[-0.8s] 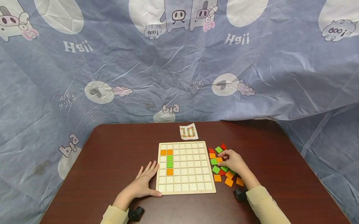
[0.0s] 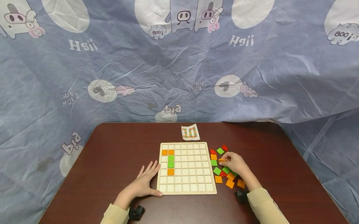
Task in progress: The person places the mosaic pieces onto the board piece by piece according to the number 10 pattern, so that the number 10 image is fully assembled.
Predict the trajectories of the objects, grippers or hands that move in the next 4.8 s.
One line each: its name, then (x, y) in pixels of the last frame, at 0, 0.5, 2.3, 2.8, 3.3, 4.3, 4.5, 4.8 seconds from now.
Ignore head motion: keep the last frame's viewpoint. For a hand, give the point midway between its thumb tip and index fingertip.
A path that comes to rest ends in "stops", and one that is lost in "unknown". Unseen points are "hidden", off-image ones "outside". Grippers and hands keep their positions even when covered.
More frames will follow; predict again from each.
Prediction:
orange square tile: (223, 160) (214, 153) (170, 179) stops
right hand: (225, 163) (217, 155) (174, 178) (174, 179) (190, 163) (218, 162) stops

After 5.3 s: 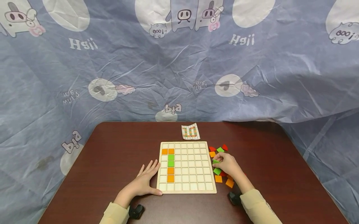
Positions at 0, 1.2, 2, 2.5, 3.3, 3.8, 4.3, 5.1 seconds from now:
green square tile: (216, 161) (172, 165) (163, 178) stops
right hand: (218, 163) (175, 166) (166, 177) (167, 179) (191, 158) (226, 159) (237, 169) (236, 171)

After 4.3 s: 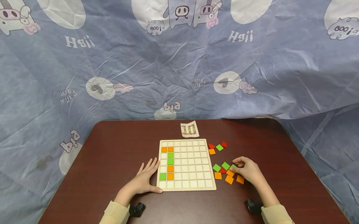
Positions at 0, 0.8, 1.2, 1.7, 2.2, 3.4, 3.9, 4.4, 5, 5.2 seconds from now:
green square tile: (233, 167) (234, 168) (231, 163) (216, 158) (197, 162) (178, 174) stops
right hand: (236, 166) (236, 168) (232, 164) (217, 160) (198, 163) (180, 175) (181, 173) (199, 152) (213, 144) (212, 146)

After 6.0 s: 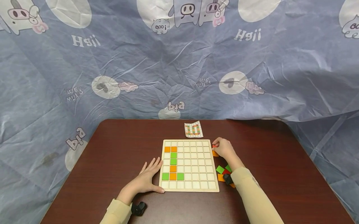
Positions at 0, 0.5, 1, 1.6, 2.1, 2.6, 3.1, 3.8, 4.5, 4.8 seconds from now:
red quarter-circle tile: (215, 146) (216, 143) (203, 140) (190, 147) (187, 150) stops
right hand: (217, 147) (217, 145) (207, 142) (193, 146) (190, 148) (190, 148) (198, 144) (217, 152) (219, 156) (219, 157)

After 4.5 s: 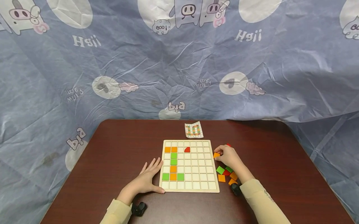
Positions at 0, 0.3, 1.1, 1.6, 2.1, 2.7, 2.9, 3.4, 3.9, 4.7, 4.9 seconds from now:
orange square tile: (217, 155) (218, 155) (204, 150) (191, 152) (188, 155) stops
right hand: (219, 156) (220, 157) (207, 150) (195, 151) (191, 153) (191, 155) (191, 155) (196, 151) (216, 145) (229, 151) (228, 151)

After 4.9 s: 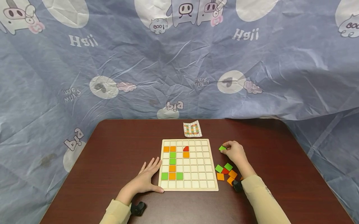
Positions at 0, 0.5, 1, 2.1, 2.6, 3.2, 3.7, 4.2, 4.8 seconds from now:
green square tile: (222, 149) (222, 149) (218, 147) (190, 156) (186, 160) stops
right hand: (226, 149) (225, 149) (221, 148) (193, 157) (190, 160) (191, 161) (206, 153) (229, 160) (231, 167)

